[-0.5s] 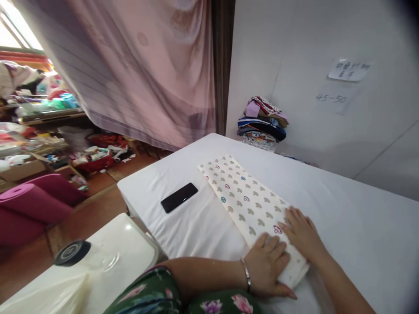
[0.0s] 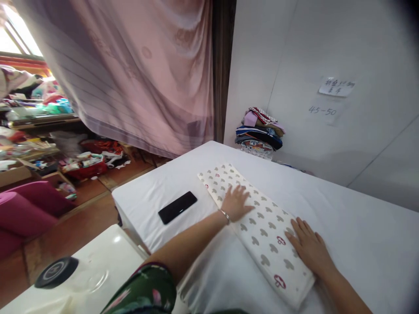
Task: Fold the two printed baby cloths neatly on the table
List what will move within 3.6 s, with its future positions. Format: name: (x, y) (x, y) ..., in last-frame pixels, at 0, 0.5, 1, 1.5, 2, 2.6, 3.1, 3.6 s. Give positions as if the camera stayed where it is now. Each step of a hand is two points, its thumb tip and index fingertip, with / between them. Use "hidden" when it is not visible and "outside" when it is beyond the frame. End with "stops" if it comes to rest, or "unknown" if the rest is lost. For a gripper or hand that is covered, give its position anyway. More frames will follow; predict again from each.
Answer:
cream mushroom-print baby cloth: (254, 222) (250, 218) (251, 217) (251, 214) stops
left hand: (254, 210)/(249, 196) (238, 198)/(232, 189) (243, 180)/(241, 174) (242, 174)/(244, 177) (246, 183)/(246, 176) (246, 194)/(245, 184) (224, 183)/(220, 176) (223, 183)/(219, 176)
right hand: (290, 236)/(293, 222) (270, 220)/(272, 206) (273, 222)/(274, 208) (275, 220)/(275, 209) (275, 220)/(274, 209) (255, 221)/(256, 207) (253, 224)/(255, 210) (243, 239)/(245, 222)

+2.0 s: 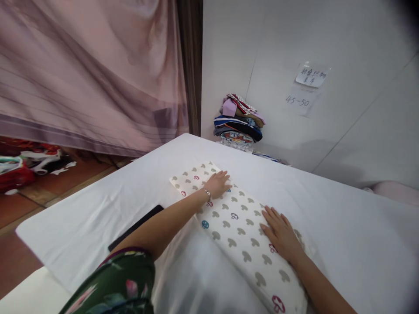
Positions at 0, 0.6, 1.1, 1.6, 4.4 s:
cream mushroom-print baby cloth: (238, 222) (239, 220) (238, 220) (239, 221) (272, 252)
left hand: (230, 185)/(229, 176) (232, 199)/(228, 185) (204, 189)/(199, 179) (203, 189)/(198, 179) (212, 196)/(208, 194)
right hand: (264, 226)/(261, 211) (244, 233)/(244, 214) (241, 236)/(242, 217) (233, 262)/(232, 235) unknown

